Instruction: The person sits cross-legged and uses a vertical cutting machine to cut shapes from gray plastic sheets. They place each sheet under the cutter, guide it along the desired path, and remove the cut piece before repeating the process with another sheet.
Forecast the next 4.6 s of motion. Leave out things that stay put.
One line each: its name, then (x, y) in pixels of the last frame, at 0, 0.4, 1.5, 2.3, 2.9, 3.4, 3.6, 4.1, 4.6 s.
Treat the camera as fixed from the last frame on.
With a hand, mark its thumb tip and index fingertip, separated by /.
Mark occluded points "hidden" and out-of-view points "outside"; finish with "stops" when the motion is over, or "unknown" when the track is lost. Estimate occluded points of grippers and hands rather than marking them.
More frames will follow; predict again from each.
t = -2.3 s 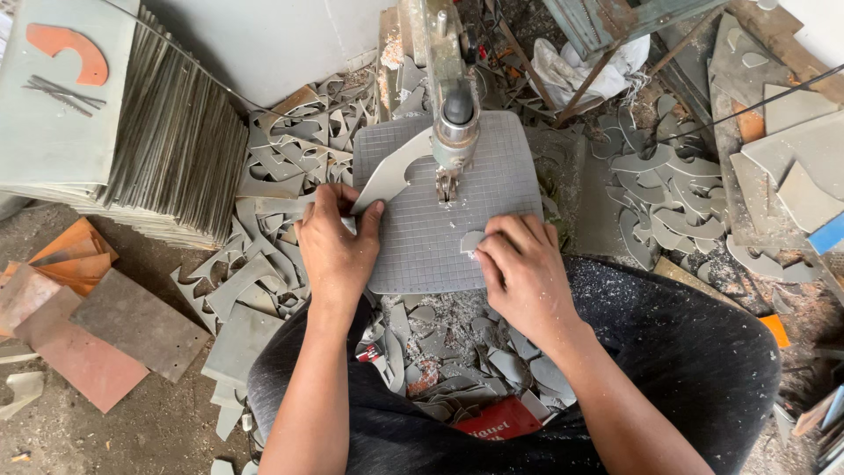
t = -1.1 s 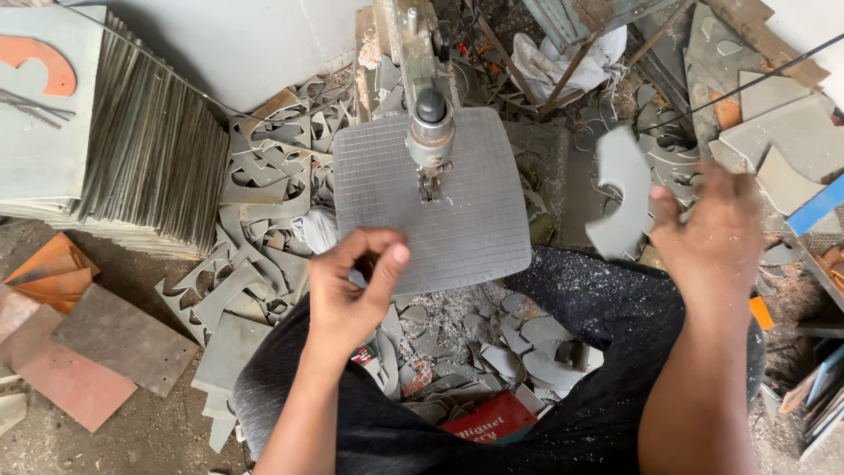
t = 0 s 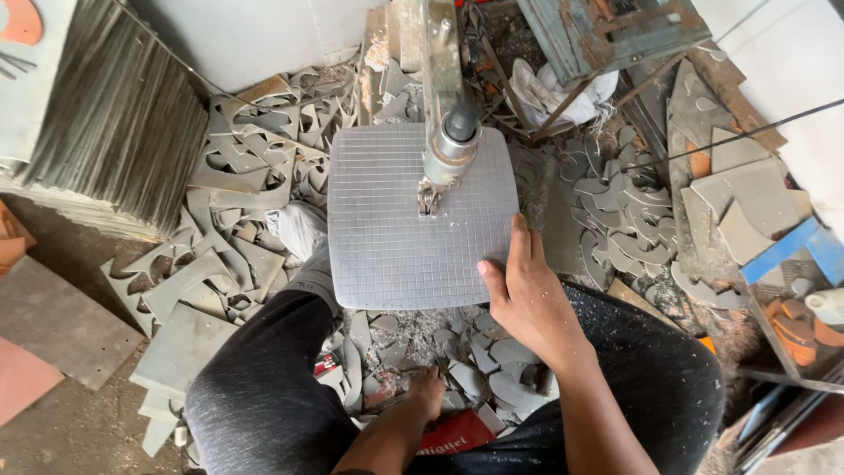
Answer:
curved gray plastic sheet piece: hidden hidden hidden (446, 272) (444, 253) (438, 242) stops
left hand: (435, 408)/(440, 374) (459, 373)/(437, 344) (445, 302)/(453, 285) (402, 279)/(394, 265) (405, 276)/(397, 266) (406, 273)/(404, 253) (408, 271)/(407, 251) stops
right hand: (486, 265)/(521, 220) (484, 265)/(519, 222) (481, 264)/(510, 212) (496, 277)/(498, 264) (472, 279)/(472, 249) (460, 262)/(463, 230) stops

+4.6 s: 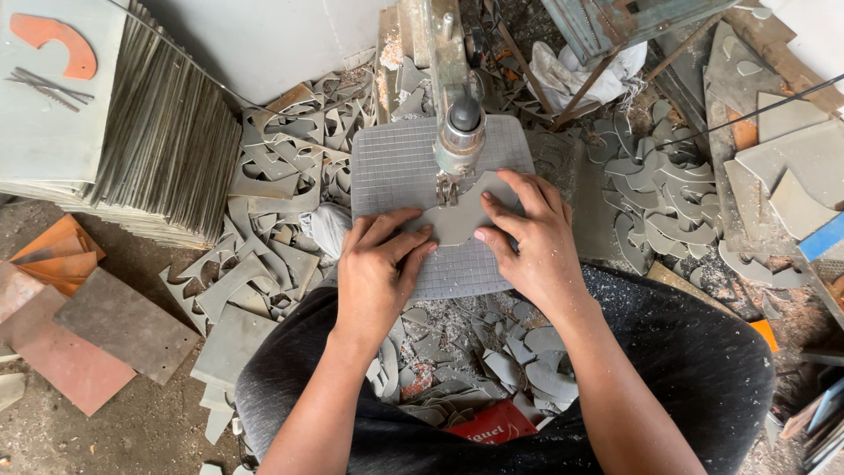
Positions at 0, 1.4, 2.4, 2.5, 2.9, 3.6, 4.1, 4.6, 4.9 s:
left hand: (432, 247)/(428, 230) (424, 238)/(425, 219) (448, 250)/(409, 211) (450, 247)/(408, 204) (445, 237)/(408, 197) (461, 228)/(409, 180) (466, 231)/(411, 171) (451, 228)/(413, 163) (445, 225)/(416, 157)
right hand: (479, 237)/(485, 204) (489, 233)/(484, 206) (476, 234)/(482, 213) (475, 235)/(482, 214) (487, 237)/(479, 216) (479, 242)/(478, 219) (487, 247)/(474, 225) (496, 252)/(469, 229) (482, 250)/(473, 220)

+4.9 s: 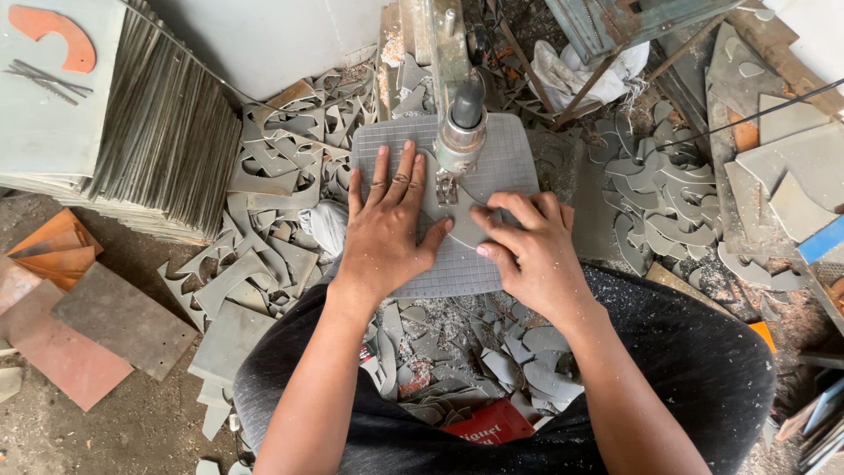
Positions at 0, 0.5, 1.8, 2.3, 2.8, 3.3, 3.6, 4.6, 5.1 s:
curved gray plastic sheet piece: (448, 207) (446, 206) (445, 208) (448, 206) (448, 200) (445, 195) (444, 193) (445, 186) (447, 182)
left hand: (445, 225)/(417, 156) (439, 219)/(415, 160) (458, 245)/(416, 184) (444, 234)/(421, 177) (436, 228)/(425, 169) (434, 226)/(412, 173) (455, 252)/(422, 200) (446, 238)/(424, 187) (445, 234)/(425, 185)
right hand: (482, 250)/(473, 219) (467, 256)/(475, 227) (468, 253)/(482, 214) (455, 255)/(479, 218) (451, 259)/(470, 224) (464, 261)/(467, 221) (466, 266)/(468, 221) (480, 247)/(467, 207) (482, 243)/(467, 205)

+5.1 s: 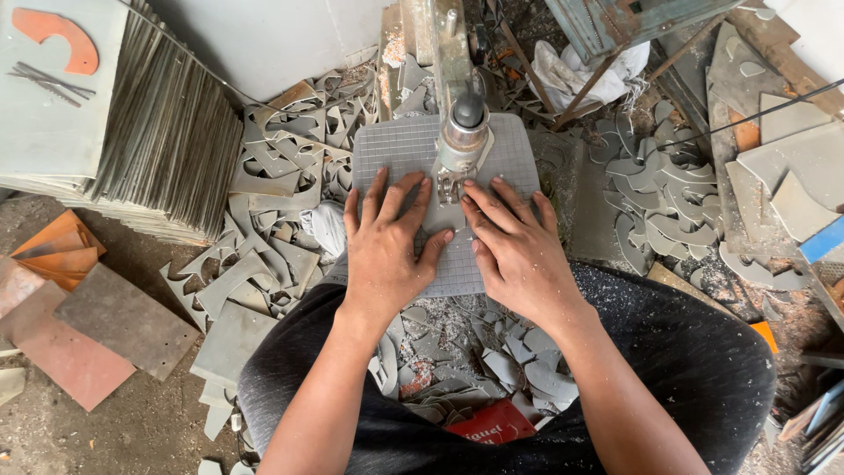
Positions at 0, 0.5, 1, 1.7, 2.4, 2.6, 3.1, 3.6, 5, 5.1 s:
curved gray plastic sheet piece: (448, 183) (449, 177) (450, 174) (452, 171) (455, 169) (455, 169) (456, 167) (454, 165) (412, 156) (407, 165)
small rounded gray plastic offcut: hidden hidden hidden hidden hidden hidden hidden hidden (482, 193) (472, 226)
left hand: (447, 235)/(427, 186) (442, 231)/(426, 183) (436, 229)/(424, 181) (434, 224)/(425, 179) (433, 220)/(426, 176) (432, 218)/(426, 176) (432, 215)/(426, 173) (433, 213)/(425, 171) (415, 216)/(389, 191) (414, 226)/(382, 209)
right hand: (484, 244)/(469, 206) (485, 241)/(469, 206) (482, 241)/(468, 203) (482, 240)/(469, 201) (483, 238)/(470, 199) (482, 237)/(469, 198) (483, 235)/(470, 196) (484, 232)/(470, 193) (489, 232)/(490, 205) (489, 254)/(489, 231)

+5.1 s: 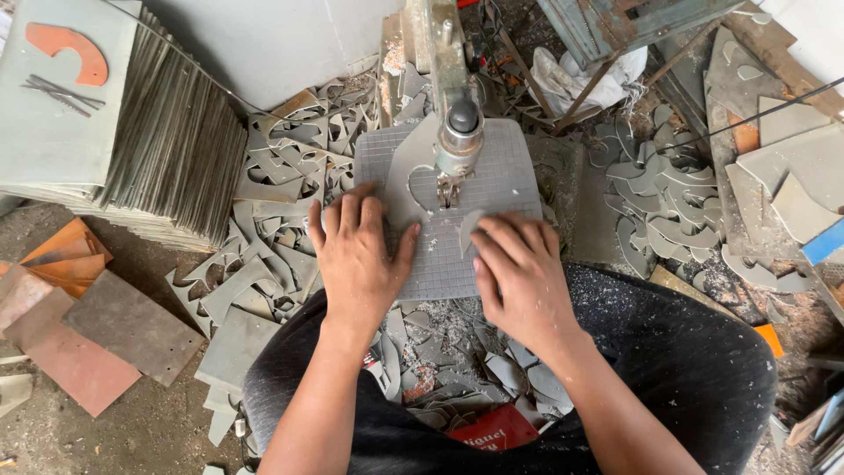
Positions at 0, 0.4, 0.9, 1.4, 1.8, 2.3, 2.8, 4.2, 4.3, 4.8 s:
curved gray plastic sheet piece: (405, 165) (400, 221) (414, 252) (624, 207) (656, 213) stops
tapered gray plastic sheet piece: hidden hidden hidden hidden hidden hidden hidden (500, 290) (519, 308) (536, 237)
left hand: (414, 226)/(383, 210) (412, 236)/(392, 232) (411, 250)/(404, 239) (421, 252)/(415, 248) (491, 396)/(476, 385) (528, 392)/(511, 375) (512, 362)/(501, 342) (428, 259)/(435, 253) (443, 266)/(451, 254) (480, 282)/(473, 255)
right hand: (488, 254)/(488, 231) (552, 224)/(561, 194) (427, 313)/(434, 264) (634, 246)/(646, 215) (511, 265)/(526, 225) (517, 263)/(533, 232) (516, 259)/(533, 230) (541, 265)/(508, 270) (522, 280)/(485, 279) (563, 229)/(576, 212)

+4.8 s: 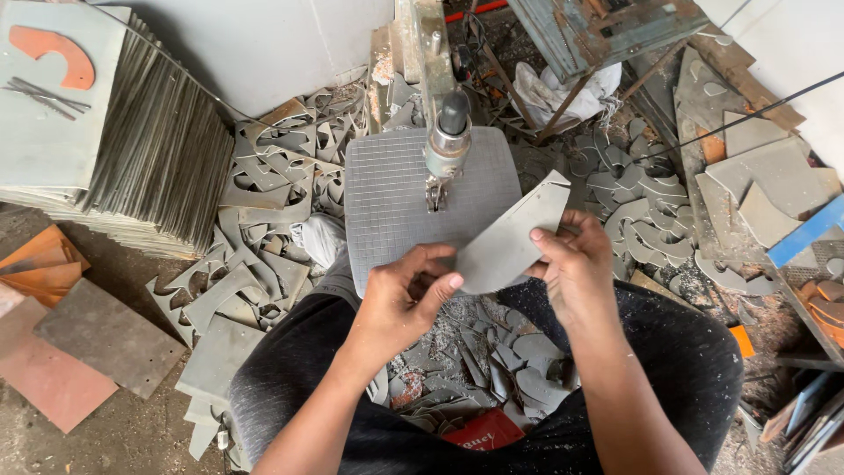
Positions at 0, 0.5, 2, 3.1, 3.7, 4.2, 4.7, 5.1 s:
tapered gray plastic sheet piece: (512, 239) (476, 241) (467, 242) (465, 239) (463, 238) stops
left hand: (458, 282)/(451, 256) (419, 254)/(424, 228) (442, 263)/(422, 223) (440, 260)/(423, 219) (436, 258)/(422, 216) (434, 254)/(421, 213) (433, 251)/(419, 211) (438, 256)/(415, 216)
right hand: (538, 231)/(550, 216) (542, 232)/(578, 201) (487, 274)/(483, 244) (487, 270)/(482, 238) (482, 270)/(480, 239) (476, 270)/(479, 238) stops

